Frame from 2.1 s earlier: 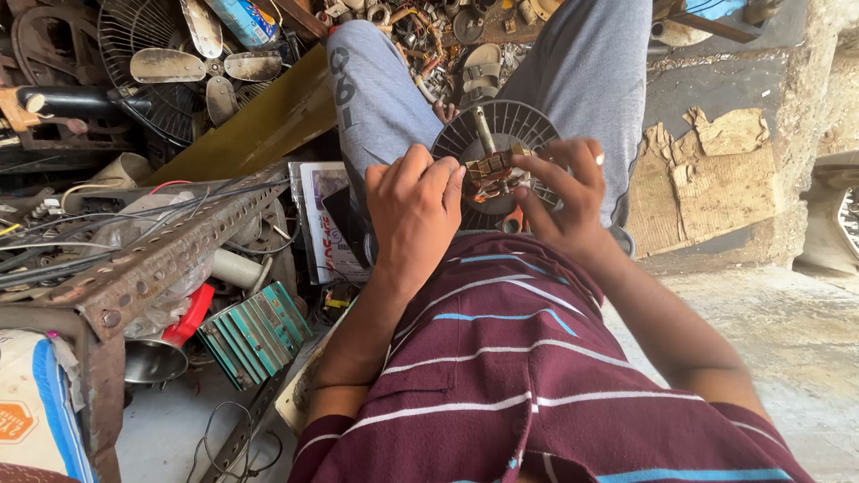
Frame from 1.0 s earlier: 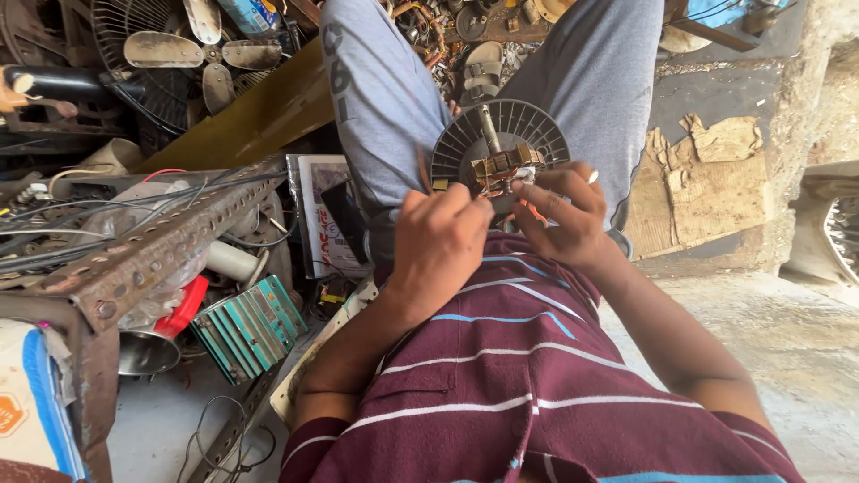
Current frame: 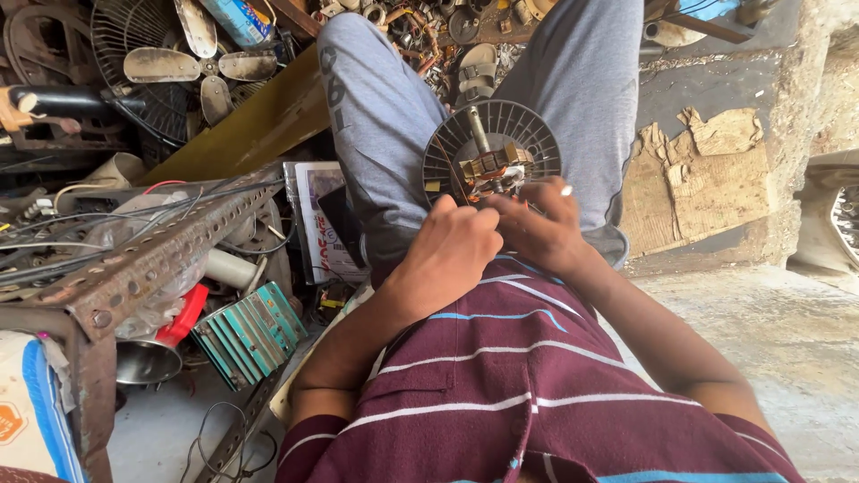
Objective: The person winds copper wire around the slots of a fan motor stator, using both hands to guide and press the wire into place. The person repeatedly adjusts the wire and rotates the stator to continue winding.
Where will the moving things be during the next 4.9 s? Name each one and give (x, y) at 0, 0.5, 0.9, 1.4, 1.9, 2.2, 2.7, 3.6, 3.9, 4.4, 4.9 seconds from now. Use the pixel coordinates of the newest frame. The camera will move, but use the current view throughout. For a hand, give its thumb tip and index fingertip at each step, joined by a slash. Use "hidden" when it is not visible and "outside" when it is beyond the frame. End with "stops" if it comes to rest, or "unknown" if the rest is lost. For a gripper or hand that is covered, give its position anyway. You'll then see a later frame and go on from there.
fan motor stator with copper coils: (495, 170) (493, 177) (491, 175) (512, 160) (496, 176) (491, 161) (492, 166) (485, 166) (484, 167) (489, 160) (484, 172)
left hand: (488, 244)/(483, 255) (507, 124)/(496, 117) (456, 147)/(440, 155) (497, 178)/(495, 180) (462, 145)/(448, 149) (494, 225)/(488, 224) (496, 107)/(484, 102) (480, 100)/(467, 94) (438, 83)/(426, 85) (494, 237)/(487, 242) (440, 150)/(431, 146)
right hand: (498, 220)/(493, 198) (498, 193)/(503, 188) (510, 108)/(489, 139) (501, 193)/(507, 182) (511, 109)/(494, 138) (504, 197)/(495, 184) (508, 189)/(507, 189) (498, 188)/(502, 194) (504, 120)/(488, 138) (502, 185)/(495, 167) (501, 169)/(489, 149)

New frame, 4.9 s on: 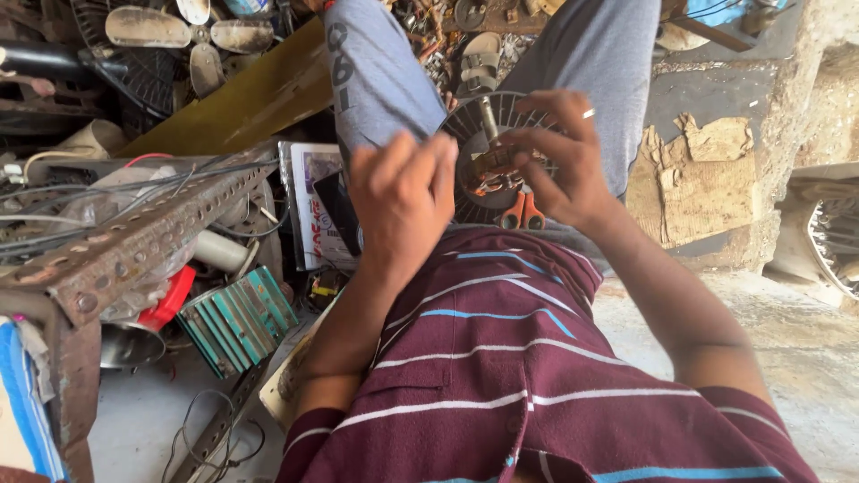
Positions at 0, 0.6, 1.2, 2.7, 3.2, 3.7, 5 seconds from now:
fan motor stator with copper coils: (498, 165) (499, 156) (503, 158) (521, 163) (503, 173) (500, 159) (499, 160)
left hand: (458, 139)/(449, 135) (481, 170)/(472, 166) (494, 226)/(491, 235) (537, 117)/(529, 119) (485, 116)/(463, 118) (487, 136)/(470, 134) (493, 91)/(481, 89)
right hand: (516, 163)/(505, 142) (507, 121)/(497, 131) (507, 202)/(492, 185) (510, 189)/(512, 188) (533, 107)/(507, 134) (535, 135)/(511, 133) (528, 144)/(524, 140)

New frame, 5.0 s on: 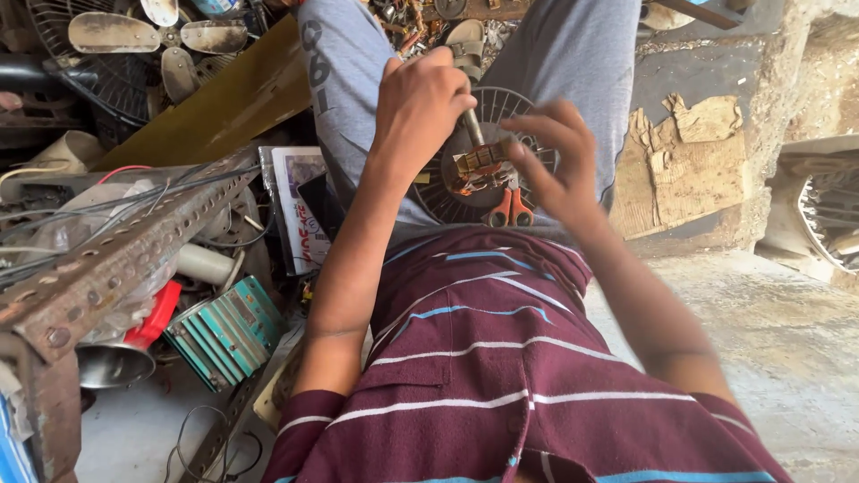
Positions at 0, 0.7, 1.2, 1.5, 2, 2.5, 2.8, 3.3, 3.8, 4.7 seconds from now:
fan motor stator with copper coils: (485, 166) (510, 169) (497, 175) (497, 163) (490, 174) (502, 163) (521, 164) (491, 172) (496, 158) (491, 167)
thin copper wire: hidden hidden hidden (451, 171) (454, 170) (456, 169) (457, 166) (459, 161) (460, 155) hidden
left hand: (477, 96)/(464, 95) (487, 182)/(486, 185) (452, 124)/(439, 133) (497, 223)/(489, 230) (476, 86)/(462, 87) (490, 223)/(486, 234) (515, 199)/(505, 209) (484, 109)/(466, 104) (497, 230)/(491, 236) (492, 124)/(479, 117)
right hand: (513, 149)/(510, 145) (495, 205)/(500, 193) (515, 103)/(499, 128) (502, 188)/(498, 176) (523, 153)/(518, 149) (508, 201)/(502, 188) (504, 210)/(511, 199) (517, 166)/(516, 154) (517, 185)/(505, 164) (508, 192)/(498, 191)

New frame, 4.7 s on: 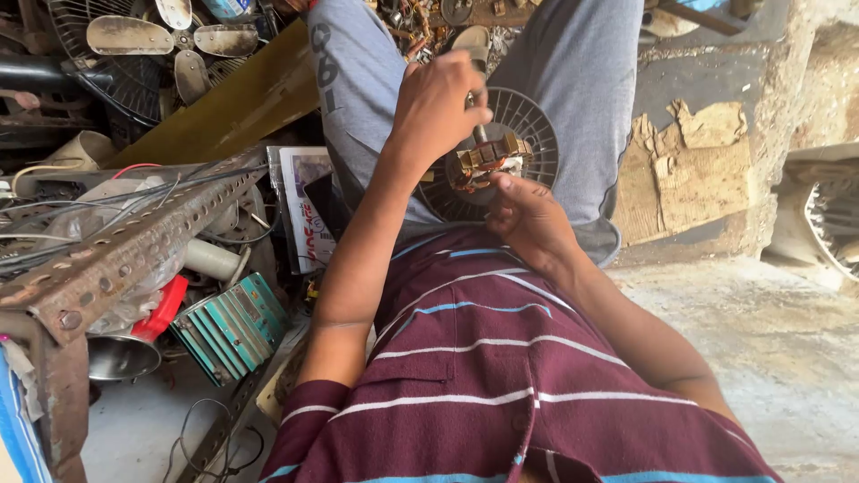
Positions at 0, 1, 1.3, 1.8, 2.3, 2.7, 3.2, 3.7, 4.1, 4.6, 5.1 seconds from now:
fan motor stator with copper coils: (489, 160) (488, 160) (486, 163) (507, 157) (500, 149) (465, 133) (476, 150) (480, 163) (481, 161) (487, 156) (501, 159)
thin copper wire: hidden hidden (446, 167) (445, 143) (444, 118) (443, 98) (409, 139) (407, 134) (401, 133) (420, 136) (443, 166)
left hand: (489, 115)/(476, 108) (480, 204)/(473, 215) (476, 243)/(469, 253) (488, 139)/(488, 139) (498, 103)/(479, 95) (444, 75)/(427, 74) (464, 205)/(464, 207) (461, 210)/(455, 215) (459, 205)/(447, 210) (468, 212)/(468, 218) (478, 227)/(471, 239)
right hand: (506, 184)/(496, 184) (492, 209)/(491, 199) (483, 214)/(475, 196) (494, 192)/(486, 186) (495, 183)/(489, 179) (505, 121)/(490, 125) (485, 156)/(482, 140) (488, 174)/(489, 169) (477, 176)/(483, 157) (496, 179)/(492, 171) (500, 223)/(487, 186)

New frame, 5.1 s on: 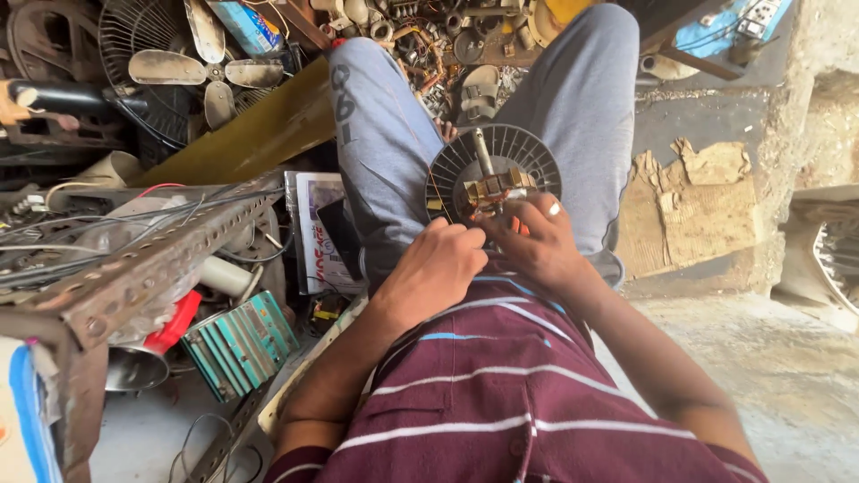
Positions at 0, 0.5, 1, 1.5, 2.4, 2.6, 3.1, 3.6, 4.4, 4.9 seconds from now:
thin copper wire: (442, 199) hidden hidden hidden hidden hidden hidden (484, 181) (503, 163) (507, 167)
left hand: (476, 258)/(469, 269) (498, 157)/(485, 158) (471, 218)/(462, 223) (512, 176)/(506, 182) (457, 152)/(445, 152) (480, 240)/(471, 242) (505, 167)/(497, 169) (499, 144)/(487, 136) (502, 163)/(487, 153) (500, 158)/(488, 148)
right hand: (498, 253)/(485, 218) (502, 215)/(503, 209) (512, 144)/(496, 161) (499, 218)/(505, 213) (526, 146)/(482, 162) (515, 161)/(487, 162) (492, 218)/(494, 213) (489, 175)/(493, 139) (516, 166)/(519, 166) (523, 159)/(525, 160)

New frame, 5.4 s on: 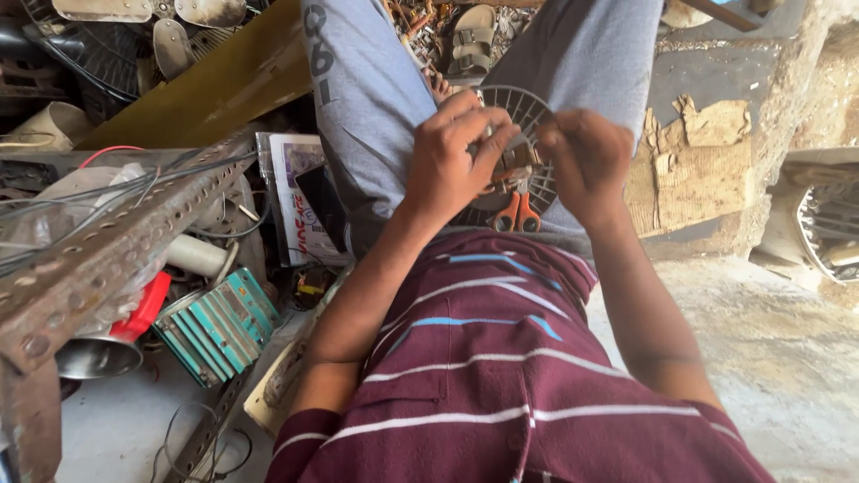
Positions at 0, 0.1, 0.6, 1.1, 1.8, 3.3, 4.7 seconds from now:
fan motor stator with copper coils: (514, 164) (514, 154) (489, 150) (482, 144) (492, 147) (487, 160) (490, 161)
thin copper wire: (530, 134) (529, 136) (437, 98) (440, 99) (450, 99) (512, 98) (454, 77)
left hand: (514, 129)/(504, 122) (516, 140)/(505, 117) (511, 167)/(497, 107) (504, 164)/(488, 102) (508, 166)/(498, 121) (491, 177)/(486, 171) (482, 192)/(485, 178)
right hand: (550, 123)/(551, 131) (550, 130)/(552, 137) (523, 115)/(536, 122) (532, 165)/(538, 172) (529, 191)/(529, 195) (532, 95)/(532, 103) (532, 217)/(532, 215)

